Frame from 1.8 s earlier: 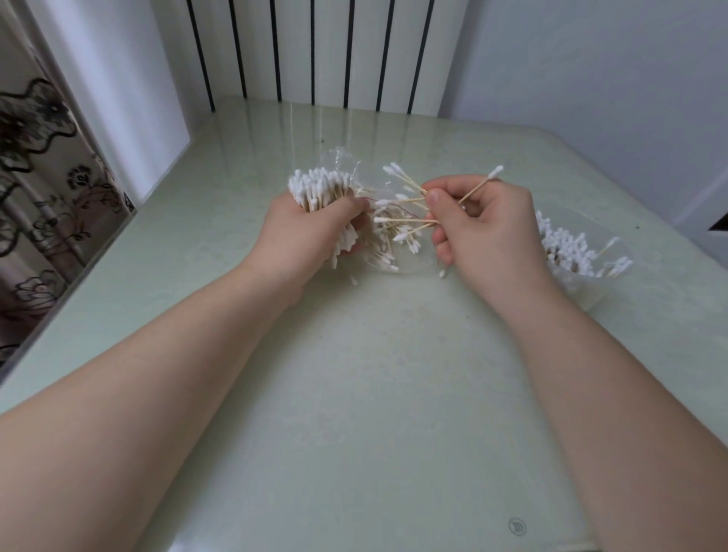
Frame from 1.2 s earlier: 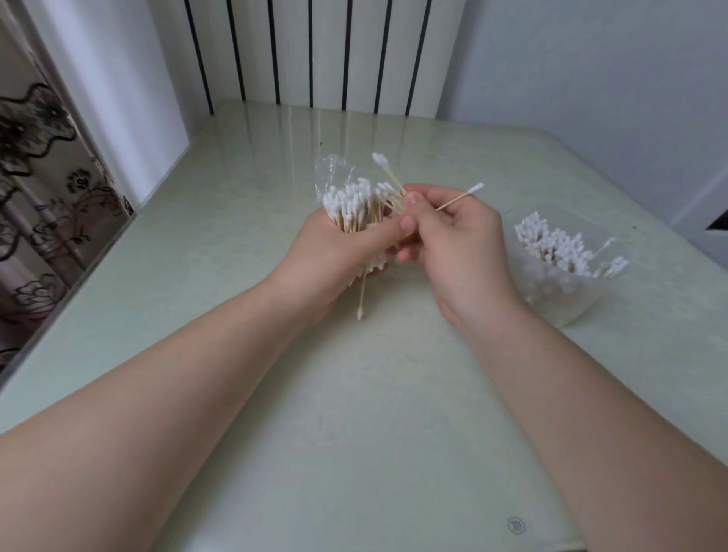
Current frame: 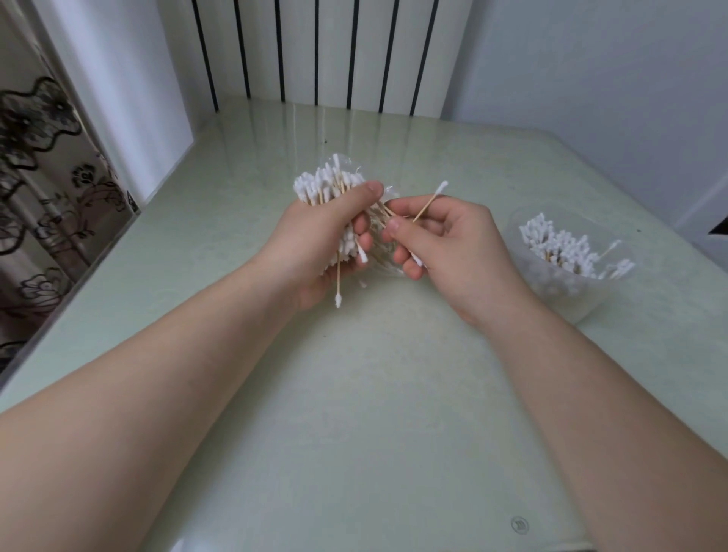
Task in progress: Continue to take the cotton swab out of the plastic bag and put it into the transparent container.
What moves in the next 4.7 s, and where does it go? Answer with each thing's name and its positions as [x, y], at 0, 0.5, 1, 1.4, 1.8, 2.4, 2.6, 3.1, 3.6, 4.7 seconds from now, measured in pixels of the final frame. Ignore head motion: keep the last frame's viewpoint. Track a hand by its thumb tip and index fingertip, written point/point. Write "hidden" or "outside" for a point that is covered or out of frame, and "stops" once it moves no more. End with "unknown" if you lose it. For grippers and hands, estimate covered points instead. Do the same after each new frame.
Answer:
large bundle of cotton swabs: [334, 211] [315, 204] [332, 207] [342, 212] [330, 207] [344, 212] [350, 215] [354, 222] [348, 221] [348, 224]
few cotton swabs: [400, 222] [423, 213] [418, 207] [414, 209] [433, 204] [386, 220] hidden hidden hidden hidden
left hand: [383, 186]/[367, 213] [352, 171]/[350, 185] [372, 174]/[364, 193] [384, 195]/[384, 208] [365, 186]/[361, 197] [386, 206]/[384, 206] [392, 209]/[390, 211] [396, 210]/[397, 217] [387, 208]/[379, 222] [389, 203]/[395, 209]
right hand: [391, 225]/[391, 213] [412, 216]/[408, 205] [408, 203]/[420, 184] [396, 212]/[392, 206] [436, 214]/[409, 197] [397, 236]/[393, 168] [405, 231]/[405, 149] [405, 232]/[403, 142] [349, 297]/[367, 180] [343, 312]/[354, 179]

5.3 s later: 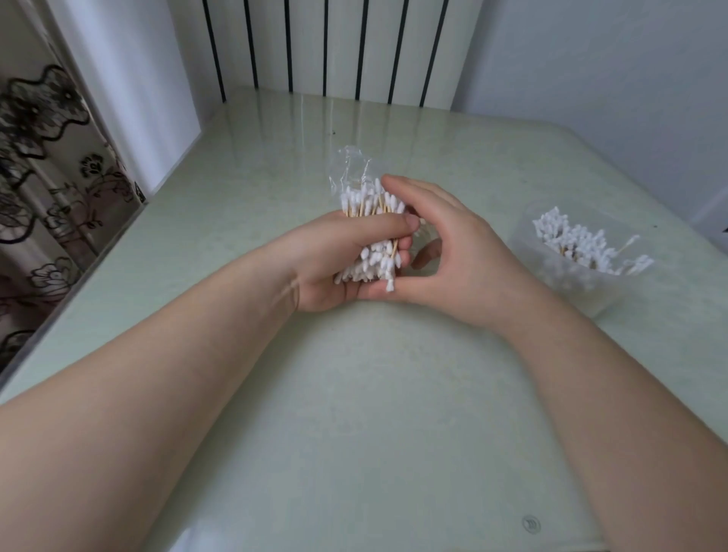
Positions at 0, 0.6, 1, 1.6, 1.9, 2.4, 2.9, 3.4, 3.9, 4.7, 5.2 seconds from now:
large bundle of cotton swabs: [371, 231] [375, 231] [375, 233] [379, 236] [378, 237] [309, 191] [308, 191] [339, 193] [347, 209] [357, 210] [357, 203]
single cotton swab: [376, 275] [376, 275] [376, 275] [376, 275] [376, 275] [376, 275] [362, 261] [390, 213] hidden hidden hidden
single cotton swab: hidden hidden hidden hidden hidden hidden hidden hidden [471, 247] [464, 210] [392, 224]
left hand: [423, 228]/[416, 237] [423, 240]/[427, 234] [423, 240]/[426, 245] [427, 244]/[441, 241] [427, 250]/[431, 238] [352, 168]/[341, 169] [348, 171]/[337, 170] [397, 182]/[378, 179] [388, 205]/[382, 205] [398, 218]/[394, 211] [401, 199]/[397, 200]
right hand: [374, 287]/[382, 177] [370, 300]/[382, 171] [370, 313]/[381, 178] [372, 296]/[387, 179] [368, 297]/[380, 184] [377, 263]/[375, 231] [384, 263]/[391, 278] [401, 220]/[404, 232] [448, 272]/[449, 276] [493, 222]/[484, 201] [406, 227]/[416, 220]

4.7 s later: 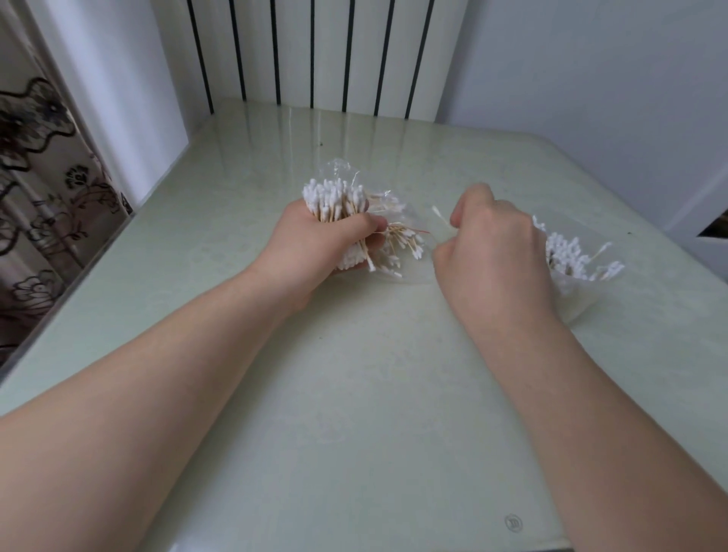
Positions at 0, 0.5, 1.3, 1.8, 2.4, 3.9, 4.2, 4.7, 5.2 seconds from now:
large bundle of cotton swabs: [342, 221] [342, 214] [313, 204] [332, 215] [351, 225] [357, 242] [362, 247] [366, 243] [341, 220]
single cotton swab: [445, 220] [376, 234] hidden hidden hidden hidden hidden hidden hidden
few cotton swabs: hidden hidden [385, 253] [410, 234] [407, 253] hidden hidden hidden hidden
left hand: [382, 228]/[378, 221] [384, 209]/[381, 211] [358, 191]/[349, 192] [382, 230]/[373, 209] [391, 235]/[392, 216] [397, 252]/[412, 231] [408, 269]/[414, 239] [404, 262]/[409, 242] [378, 224]/[384, 213]
right hand: [472, 231]/[463, 211] [390, 237]/[399, 230] [391, 252]/[377, 244] [407, 234]/[392, 226] [416, 248]/[403, 242] [369, 293]/[371, 192] [346, 313]/[366, 206] [349, 307]/[366, 186] [361, 291]/[390, 174]

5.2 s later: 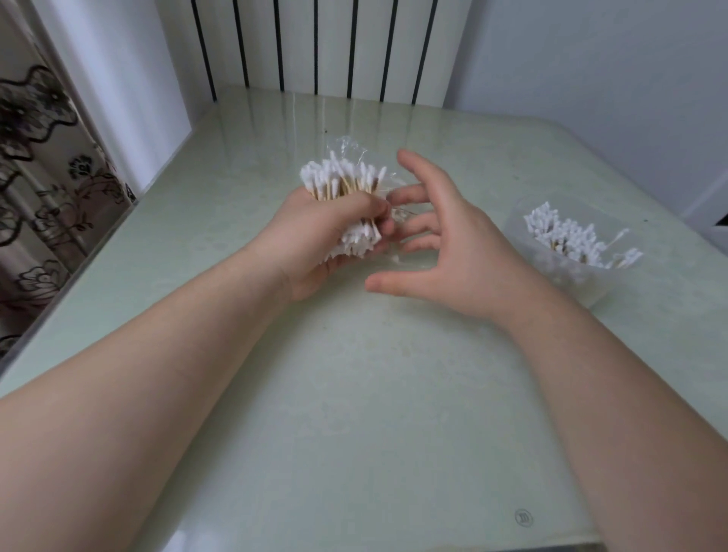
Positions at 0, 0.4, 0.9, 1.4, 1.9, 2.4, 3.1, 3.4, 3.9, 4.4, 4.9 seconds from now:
large bundle of cotton swabs: [346, 207] [340, 213] [340, 194] [346, 206] [334, 195] [309, 190] [346, 204] [334, 197] [351, 203] [338, 200] [338, 205]
clear plastic bag of swabs: [394, 209] [394, 209] [398, 215] [392, 209] [336, 158] stops
few cotton swabs: hidden hidden [422, 224] [432, 211] [414, 204] [398, 212] [401, 204] [417, 190] [391, 220] hidden hidden
left hand: [384, 211]/[390, 199] [376, 221]/[375, 211] [380, 204]/[375, 190] [379, 219]/[380, 204] [384, 187]/[377, 182] [346, 171]/[339, 173] [384, 194]/[384, 192] [370, 193]/[365, 182] [390, 210]/[389, 200] [377, 202]/[375, 190] [378, 201]/[383, 197]
right hand: [366, 280]/[397, 158] [381, 242]/[381, 227] [416, 217]/[403, 212] [432, 191]/[426, 198] [415, 187]/[407, 188] [408, 211]/[399, 194] [397, 198]/[400, 184] [417, 188]/[417, 178] [396, 211]/[385, 193] [376, 247]/[387, 223] [370, 284]/[370, 232]

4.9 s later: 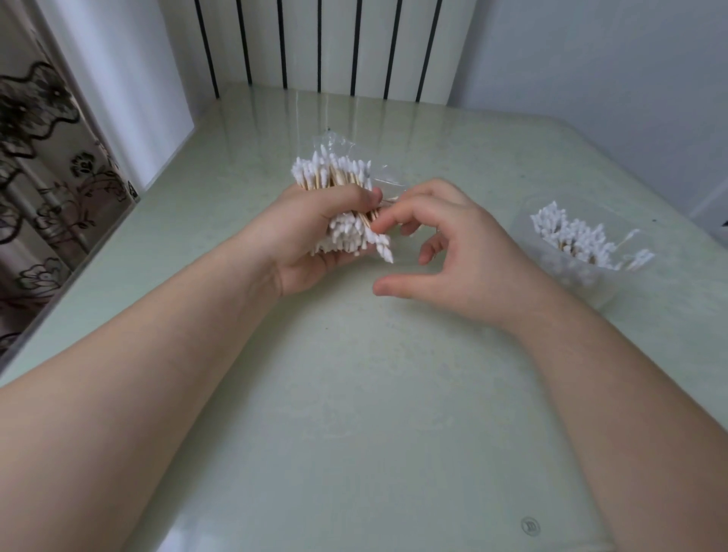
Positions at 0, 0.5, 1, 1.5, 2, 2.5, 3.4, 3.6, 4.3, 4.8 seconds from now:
large bundle of cotton swabs: [341, 204] [354, 212] [364, 222] [370, 226] [375, 231] [374, 234] [376, 230] [357, 211] [335, 204] [350, 203]
clear plastic bag of swabs: [384, 184] [384, 184] [384, 184] [384, 184] [384, 184] [384, 184] [384, 184] [384, 184] [384, 184] [400, 213]
few cotton swabs: hidden hidden hidden hidden hidden hidden hidden hidden [397, 221] [415, 211]
left hand: [382, 200]/[387, 195] [395, 217]/[408, 211] [415, 237]/[422, 221] [413, 230]/[421, 234] [426, 250]/[426, 226] [410, 251]/[422, 234] [414, 245]/[421, 225] [400, 213]/[406, 191] [375, 209]/[370, 189] [388, 218]/[369, 166]
right hand: [373, 285]/[373, 231] [373, 261]/[388, 243] [366, 273]/[384, 167] [365, 282]/[385, 173] [359, 298]/[378, 167] [358, 305]/[364, 175] [360, 277]/[367, 177] [355, 276]/[380, 147] [397, 240]/[395, 237] [425, 204]/[422, 210]

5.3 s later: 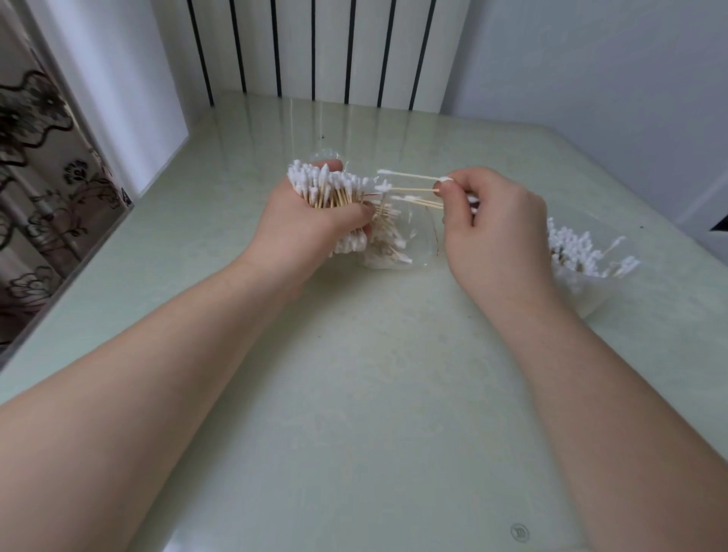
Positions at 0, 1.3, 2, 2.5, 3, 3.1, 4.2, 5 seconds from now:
large bundle of cotton swabs: [333, 207] [346, 216] [342, 214] [329, 214] [353, 231] [354, 230] [364, 239] [391, 264]
clear plastic bag of swabs: [390, 224] [334, 177] stops
few cotton swabs: [423, 192] [383, 198] [381, 224] hidden hidden hidden hidden hidden
left hand: [376, 215]/[349, 174] [387, 211]/[381, 212] [375, 213]/[373, 204] [368, 206]/[370, 200] [395, 237]/[405, 225] [401, 239]/[407, 225] [402, 254]/[421, 233] [396, 299]/[349, 136]
right hand: [451, 178]/[440, 187] [400, 198]/[387, 211] [388, 216]/[385, 226] [359, 266]/[360, 218] [364, 280]/[380, 183] [364, 279]/[381, 182] [350, 298]/[361, 195] [374, 226]/[389, 245]

